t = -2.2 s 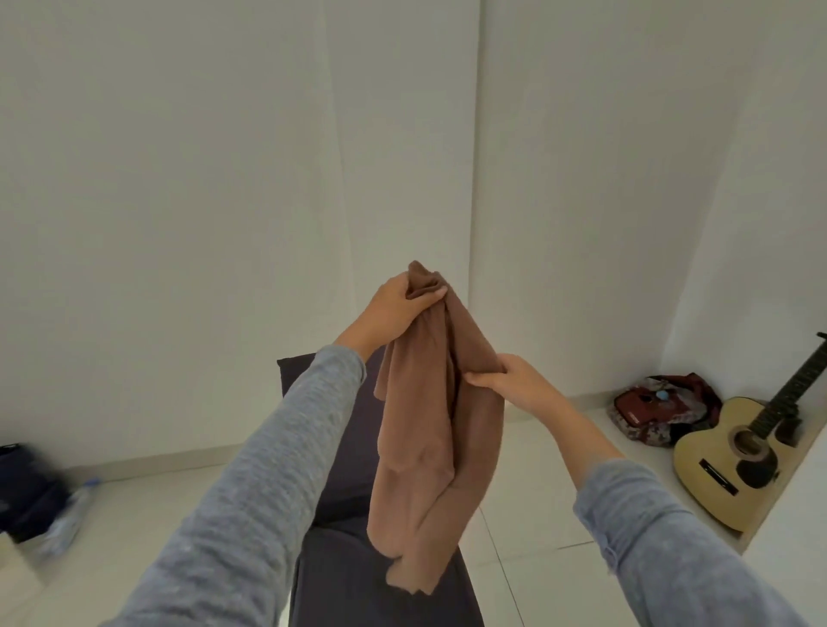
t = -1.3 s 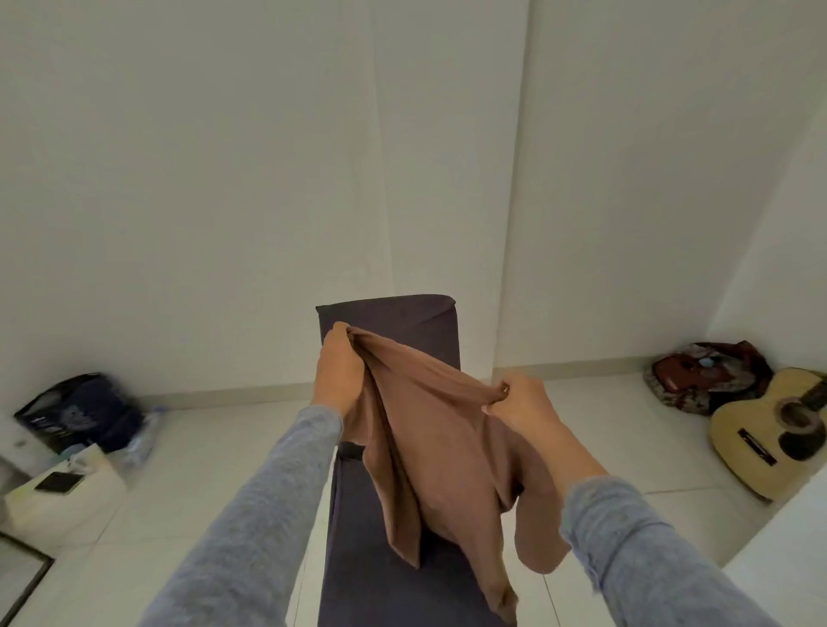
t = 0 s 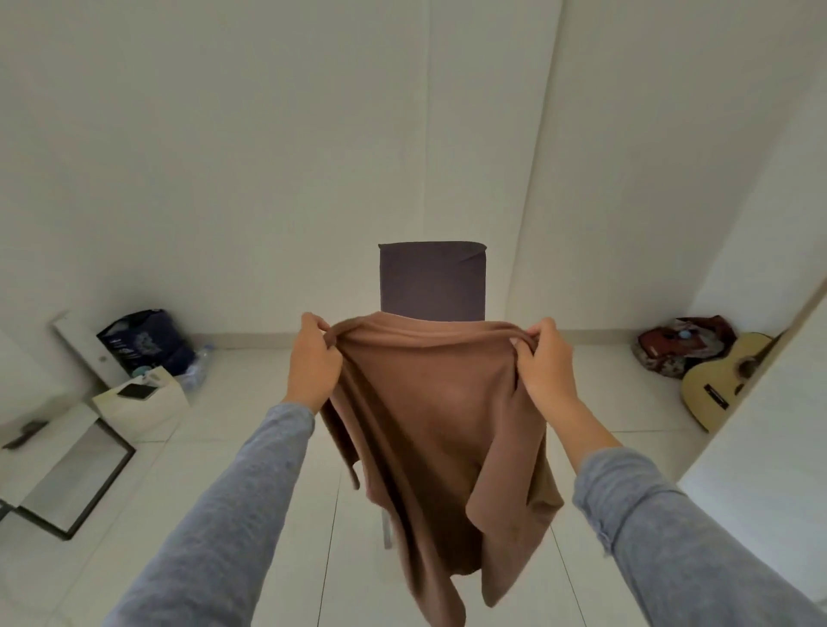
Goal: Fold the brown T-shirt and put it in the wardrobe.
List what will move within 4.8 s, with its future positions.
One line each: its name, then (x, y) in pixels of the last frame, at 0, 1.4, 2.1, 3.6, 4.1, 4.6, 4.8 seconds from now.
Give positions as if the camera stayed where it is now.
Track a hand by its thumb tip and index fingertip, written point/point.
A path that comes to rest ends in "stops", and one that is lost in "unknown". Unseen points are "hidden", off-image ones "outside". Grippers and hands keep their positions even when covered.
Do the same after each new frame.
brown T-shirt: (439, 433) (421, 479) (459, 515) (441, 397) (446, 400) (441, 411) (443, 412)
left hand: (324, 350)/(328, 333) (361, 385)/(348, 396) (345, 412)/(346, 418) (378, 368)/(381, 371) (424, 385)/(425, 382) (419, 399)/(424, 390) (419, 395)/(424, 390)
right hand: (519, 337)/(524, 337) (531, 384)/(531, 401) (535, 426)/(542, 437) (482, 362)/(483, 366) (468, 380)/(477, 379) (464, 409)/(480, 408) (455, 418)/(472, 418)

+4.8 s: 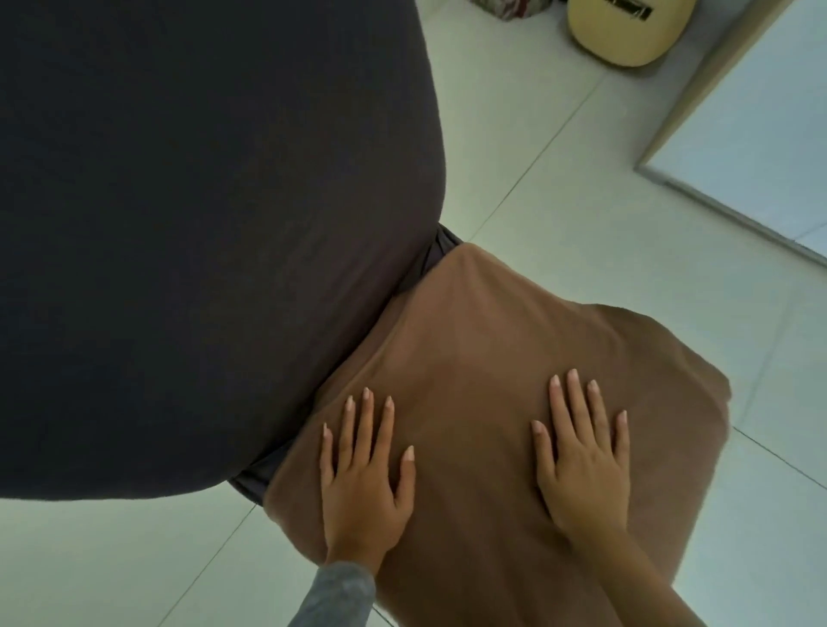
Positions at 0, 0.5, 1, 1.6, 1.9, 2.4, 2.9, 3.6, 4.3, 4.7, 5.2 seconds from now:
brown T-shirt: (498, 433) (497, 480) (496, 485) (494, 487) (494, 502) (492, 539) (550, 558) (550, 432) (549, 429) (544, 426) (540, 429)
left hand: (406, 446)/(384, 405) (408, 450)/(385, 402) (406, 471)/(395, 417) (334, 505)/(258, 468) (326, 514)/(261, 499) (294, 564)/(300, 567) (295, 480)/(302, 491) (407, 394)/(416, 352) (445, 300)/(443, 283) (360, 418)/(343, 411) (348, 391)/(335, 393)
right hand: (540, 422)/(558, 381) (543, 583)/(580, 539) outside outside outside outside outside (664, 570)/(684, 554) (623, 440)/(624, 436) (598, 569)/(615, 564) outside

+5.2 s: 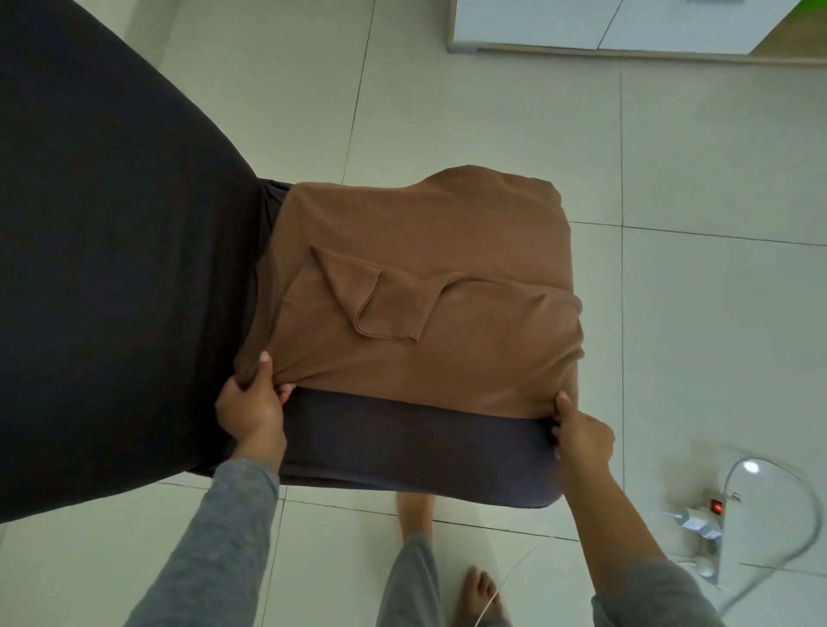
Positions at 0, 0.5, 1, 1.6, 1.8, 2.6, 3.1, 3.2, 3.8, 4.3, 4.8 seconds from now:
brown T-shirt: (424, 295) (419, 295) (423, 295) (424, 283) (428, 285) (429, 291) (442, 294) (447, 291) (439, 294) (443, 298) (472, 292)
left hand: (260, 352)/(257, 363) (289, 351)/(259, 355) (333, 287)/(348, 250) (296, 289)/(298, 287) (351, 269)/(353, 265) (431, 278)/(434, 270) (549, 280)/(535, 281) (536, 279)/(533, 278) (579, 303)/(571, 302) (579, 295)/(572, 297) (582, 290)/(583, 281)
right hand: (567, 394)/(550, 422) (511, 357)/(515, 354) (420, 308)/(426, 308) (479, 305)/(483, 301) (470, 285)/(473, 260) (542, 292)/(529, 270) (589, 322)/(579, 320) (597, 328)/(589, 325) (555, 376)/(555, 385) (599, 403)/(591, 389) (607, 368)/(611, 359)

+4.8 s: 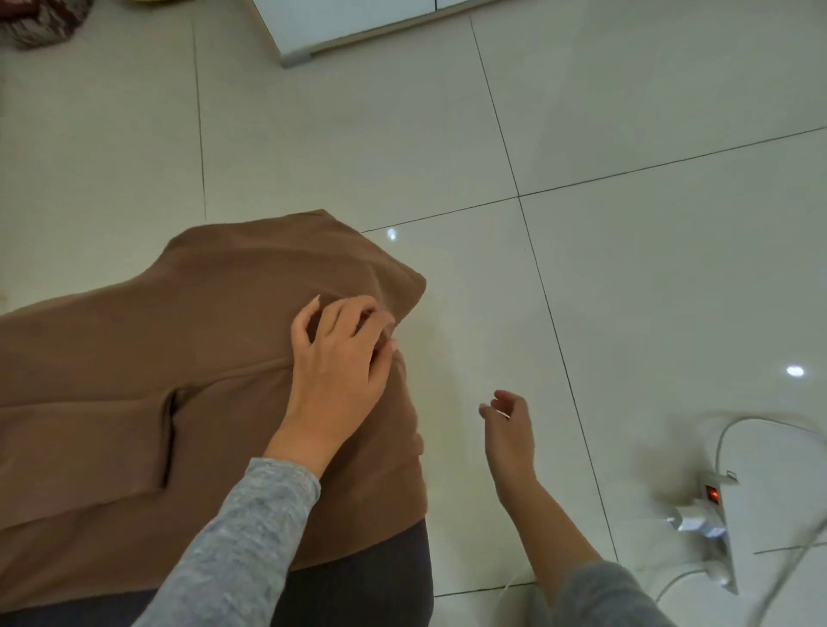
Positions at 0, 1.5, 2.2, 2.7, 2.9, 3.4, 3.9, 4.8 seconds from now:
brown T-shirt: (200, 411) (169, 384) (173, 403) (165, 432) (156, 437) (179, 459) (142, 451) (150, 451)
left hand: (386, 341)/(387, 328) (194, 253)/(187, 244) (99, 286)/(92, 271) (50, 336)/(40, 300) (35, 391)/(24, 336) (75, 542)/(65, 487) outside (1, 444)/outside
right hand: (484, 406)/(493, 389) (218, 240)/(208, 235) (330, 249)/(336, 262) (377, 291)/(376, 295) (387, 311)/(384, 308) (394, 426)/(410, 410) (146, 563)/(100, 503) (133, 551)/(123, 544)

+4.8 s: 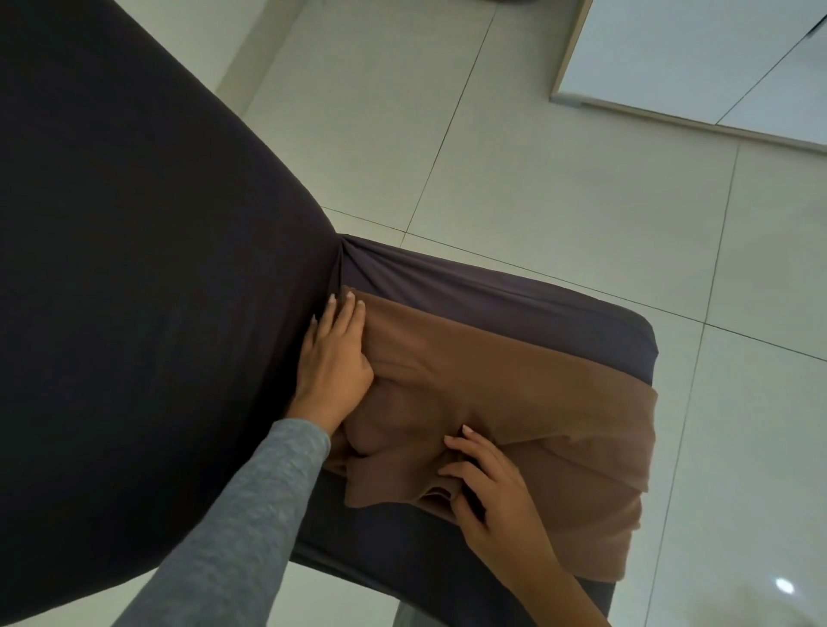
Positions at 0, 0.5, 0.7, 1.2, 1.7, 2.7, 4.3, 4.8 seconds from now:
left hand: (355, 345)/(361, 290) (402, 522)/(393, 453) (365, 492)/(373, 456) (354, 390)/(357, 380) (426, 371)/(433, 338) (647, 429)/(642, 383) unknown
right hand: (452, 488)/(436, 475) (456, 482)/(438, 466) (459, 486)/(443, 463) (476, 418)/(475, 420) (469, 386)/(469, 357) (653, 452)/(657, 435) unknown

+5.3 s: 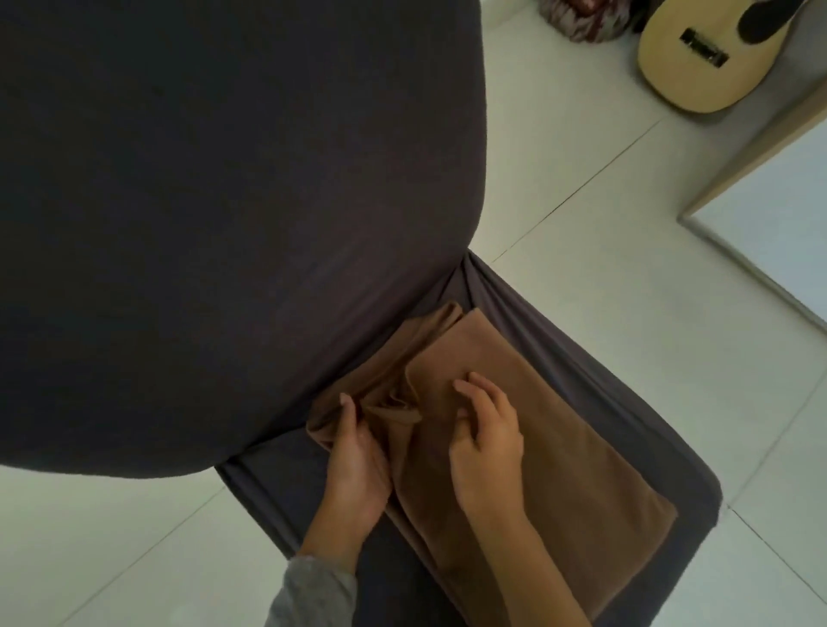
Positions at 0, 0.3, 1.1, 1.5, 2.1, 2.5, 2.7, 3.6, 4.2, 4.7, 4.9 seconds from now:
brown T-shirt: (523, 472) (479, 465) (486, 464) (472, 457) (465, 464) (462, 468) (477, 476) (475, 481) (477, 475) (539, 526) (700, 613)
left hand: (301, 329)/(355, 327) (412, 423)/(389, 409) (327, 440)/(346, 431) (334, 413)/(324, 402) (316, 411)/(323, 431) (304, 452)/(288, 438) (408, 420)/(378, 391) (472, 560)/(405, 535) (578, 610)/(546, 512) (593, 531)/(550, 462) (693, 537)/(634, 471)
right hand: (463, 409)/(453, 375) (476, 346)/(485, 316) (442, 326)/(443, 312) (448, 307)/(442, 311) (444, 307)/(438, 311) (440, 310)/(448, 292) (436, 387)/(413, 355) (564, 485)/(553, 430) (608, 495)/(635, 515) (662, 479)/(669, 504) outside

